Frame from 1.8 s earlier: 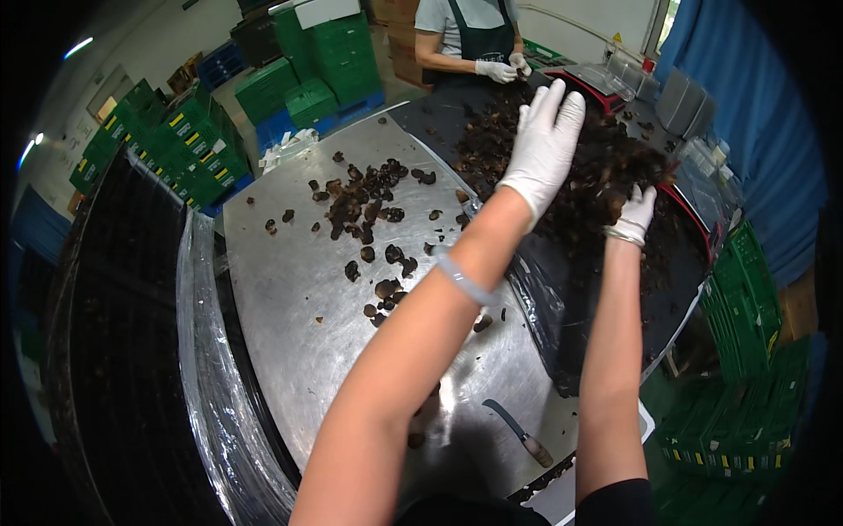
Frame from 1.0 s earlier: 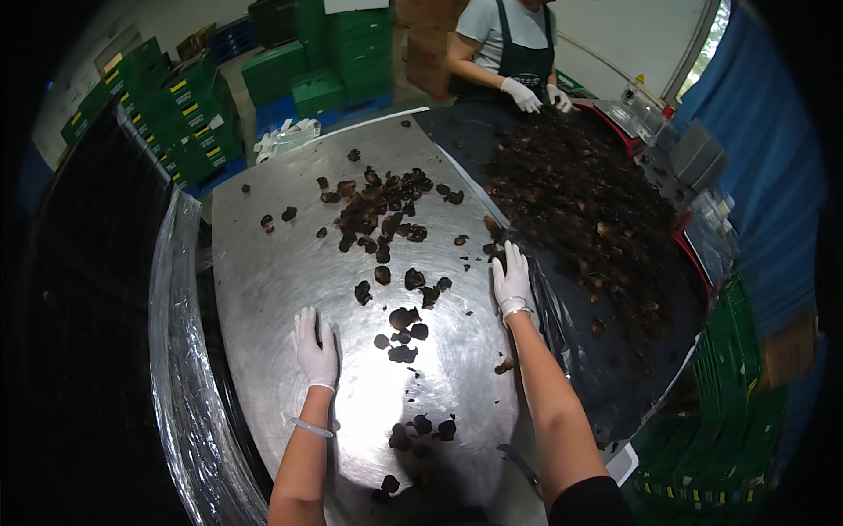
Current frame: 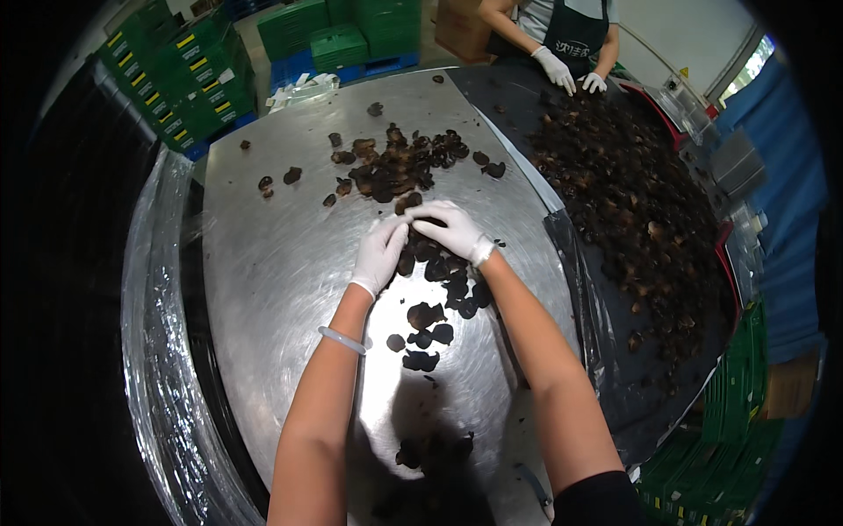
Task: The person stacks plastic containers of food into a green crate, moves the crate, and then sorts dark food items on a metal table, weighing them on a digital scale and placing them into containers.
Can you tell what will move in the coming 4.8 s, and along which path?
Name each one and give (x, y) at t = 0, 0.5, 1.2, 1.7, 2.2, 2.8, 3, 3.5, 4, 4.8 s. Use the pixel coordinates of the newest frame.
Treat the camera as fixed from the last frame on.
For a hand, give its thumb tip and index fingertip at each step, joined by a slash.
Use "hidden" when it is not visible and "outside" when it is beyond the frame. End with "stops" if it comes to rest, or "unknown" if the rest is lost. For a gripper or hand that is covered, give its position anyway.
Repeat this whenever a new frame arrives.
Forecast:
handful of dark wood ear mushrooms: (424, 250) (449, 390) (466, 413) hidden hidden hidden hidden hidden hidden hidden
small handful of dark wood ear mushrooms: hidden hidden hidden (434, 452) (434, 452) (419, 465) (403, 466) (409, 475) (433, 476) hidden
left hand: (407, 232)/(410, 222) (437, 346)/(439, 329) (473, 369)/(479, 375) (611, 341)/(612, 292) (358, 525)/(320, 498) (405, 444)/(400, 427) (394, 449)/(400, 434) (375, 449)/(404, 435) (429, 478)/(426, 446) (321, 421)/(313, 401)
right hand: (420, 228)/(414, 215) (442, 340)/(438, 319) (480, 365)/(468, 362) (677, 284)/(660, 257) (466, 385)/(462, 366) (411, 470)/(403, 452) (400, 455)/(399, 442) (393, 453)/(399, 430) (430, 427)/(410, 417) (592, 325)/(566, 308)

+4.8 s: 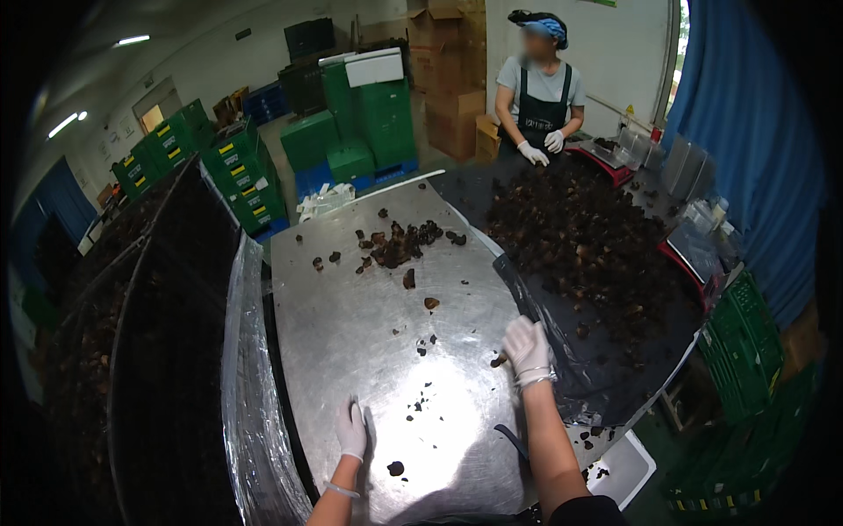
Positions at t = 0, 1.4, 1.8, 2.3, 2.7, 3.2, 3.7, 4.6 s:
left hand: (356, 406)/(350, 395) (354, 371)/(347, 358) (355, 369)/(349, 357) (357, 373)/(348, 358) (360, 370)/(346, 359) (365, 373)/(359, 366) (367, 383)/(356, 372) (385, 235)/(383, 234)
right hand: (542, 322)/(523, 317) (430, 512)/(438, 496) (433, 509)/(439, 489) (436, 516)/(440, 496) (437, 519)/(440, 504) (443, 524)/(447, 506) (477, 461)/(482, 440) (399, 231)/(401, 225)

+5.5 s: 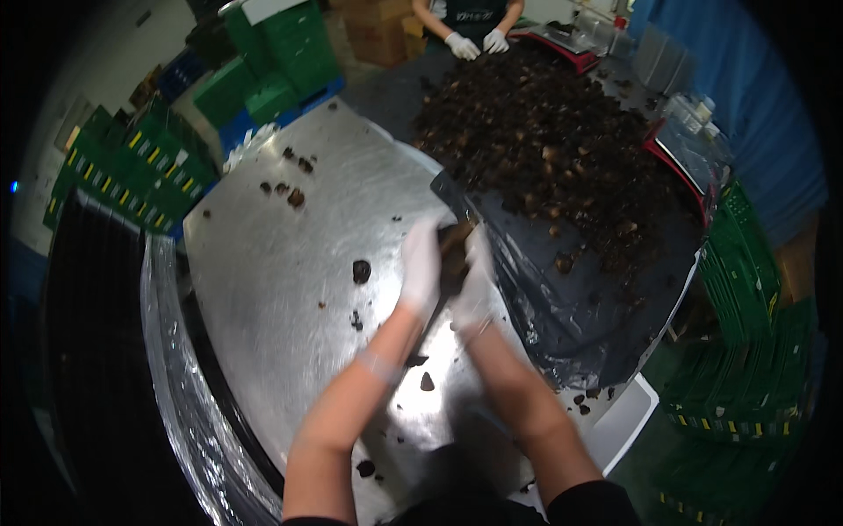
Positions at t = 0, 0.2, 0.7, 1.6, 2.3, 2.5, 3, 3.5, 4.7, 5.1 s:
large handful of dark wood ear mushrooms: (452, 258) (573, 107) hidden hidden hidden hidden hidden hidden hidden hidden
left hand: (430, 212)/(442, 210) (516, 51)/(502, 40) (360, 463)/(341, 441) (453, 374)/(470, 350) outside outside/(606, 513) (607, 470)/(598, 462) (715, 391)/(715, 374) (665, 241)/(658, 226) (651, 240)/(647, 239)
right hand: (477, 227)/(450, 217) (606, 137)/(577, 131) (411, 369)/(406, 342) (503, 440)/(508, 440) outside outside (654, 511)/(656, 502) (703, 412)/(700, 409) (704, 278)/(698, 270) (704, 264)/(696, 256)

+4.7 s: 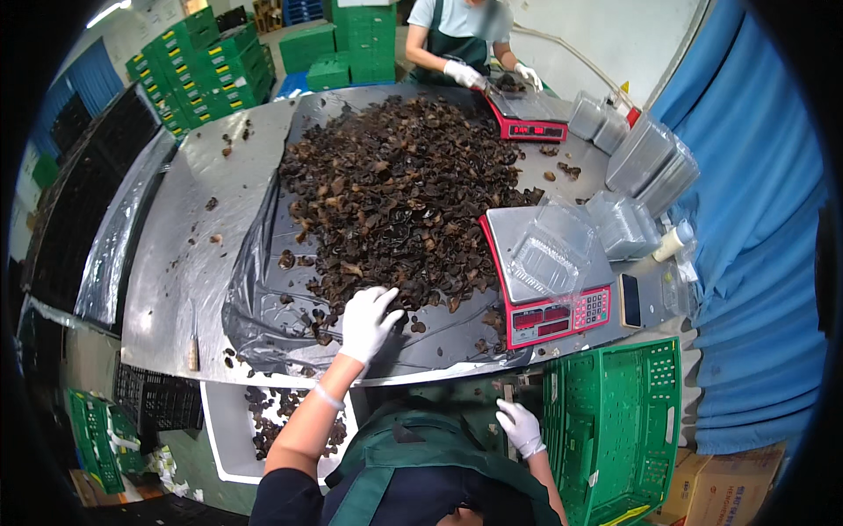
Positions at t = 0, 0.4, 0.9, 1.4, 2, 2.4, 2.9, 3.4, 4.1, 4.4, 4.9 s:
brown wood ear mushroom piece: hidden (406, 314) (426, 334) (435, 332) hidden hidden hidden hidden hidden hidden hidden
left hand: (401, 315)/(393, 291) (416, 315)/(410, 310) (422, 341)/(422, 339) (287, 386)/(281, 383) (381, 375)/(377, 347) (407, 344)/(402, 314) (397, 358)/(394, 330) (396, 370)/(387, 339) (414, 360)/(411, 335) stops
right hand: (498, 416)/(499, 403) (486, 394)/(486, 380) (431, 340)/(425, 323) (443, 343)/(441, 324) (434, 369)/(425, 347) (431, 339)/(427, 316) (416, 342)/(407, 322) (466, 307)/(460, 296) (428, 342)/(423, 326) (429, 358)/(423, 334) (435, 355)/(425, 337)

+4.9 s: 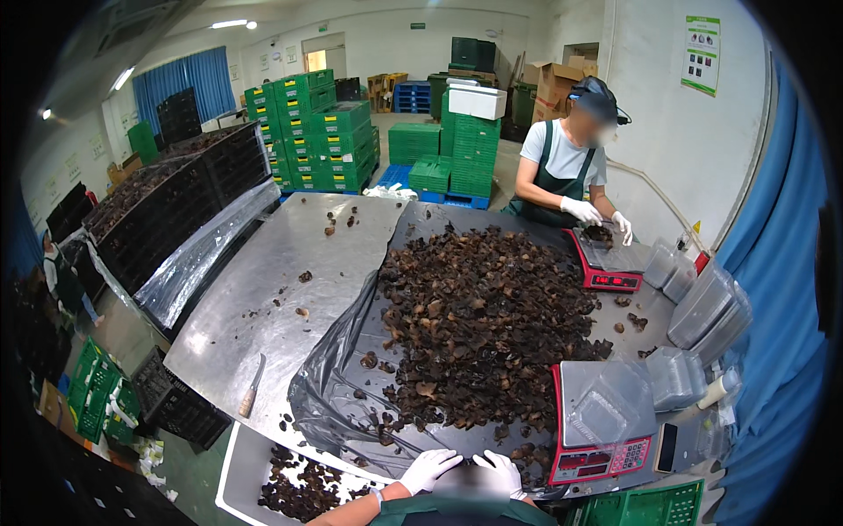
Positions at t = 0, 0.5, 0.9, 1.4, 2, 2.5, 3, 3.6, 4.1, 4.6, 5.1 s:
few dark wood ear mushroom pieces: hidden (450, 453) (452, 459) (415, 436) (414, 445) (421, 443) (459, 444) (541, 419) (603, 412) (599, 409) (606, 413)
left hand: (454, 473)/(459, 456) (442, 445)/(444, 442) (450, 470)/(456, 447) (408, 427)/(417, 424) (398, 426)/(416, 428) (407, 430)/(423, 427) (437, 421)/(453, 417) (522, 401)/(535, 398) (586, 424)/(589, 413) (429, 473)/(425, 468) (387, 462)/(386, 455)
right hand: (478, 474)/(474, 457) (510, 452)/(504, 440) (467, 468)/(466, 453) (496, 484)/(501, 475) (463, 490)/(460, 478) (466, 491)/(466, 482) (469, 452)/(469, 439) (557, 435)/(557, 419) (614, 421)/(622, 403) (598, 422)/(596, 414) (460, 389)/(464, 353)

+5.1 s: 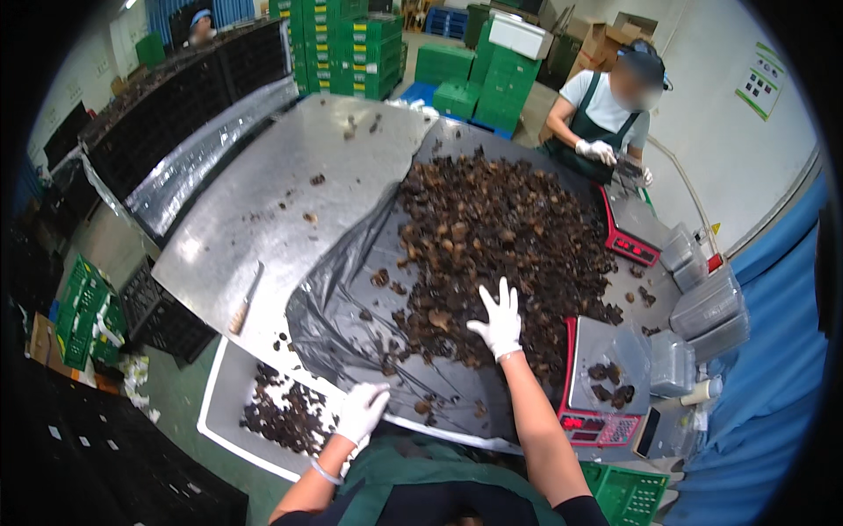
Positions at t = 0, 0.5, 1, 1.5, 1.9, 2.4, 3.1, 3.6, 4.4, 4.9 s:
large wood ear mushroom piece: hidden hidden hidden hidden hidden hidden hidden (468, 386) (447, 378) (460, 387)
left hand: (387, 397)/(386, 389) (393, 388)/(393, 380) (403, 389)/(402, 381) (426, 377)/(431, 353) (407, 401)/(414, 385) (444, 387)/(452, 371) (417, 412)/(418, 390) (404, 370)/(408, 363) (427, 375)/(433, 352) (438, 394)/(441, 378)
right hand: (470, 326)/(481, 289) (456, 360)/(465, 330) (444, 394)/(441, 368) (487, 384)/(495, 364) (469, 417)/(466, 400) (492, 399)/(495, 390) (460, 404)/(464, 384) (480, 380)/(473, 374) (458, 376)/(449, 366) (474, 387)/(462, 369)

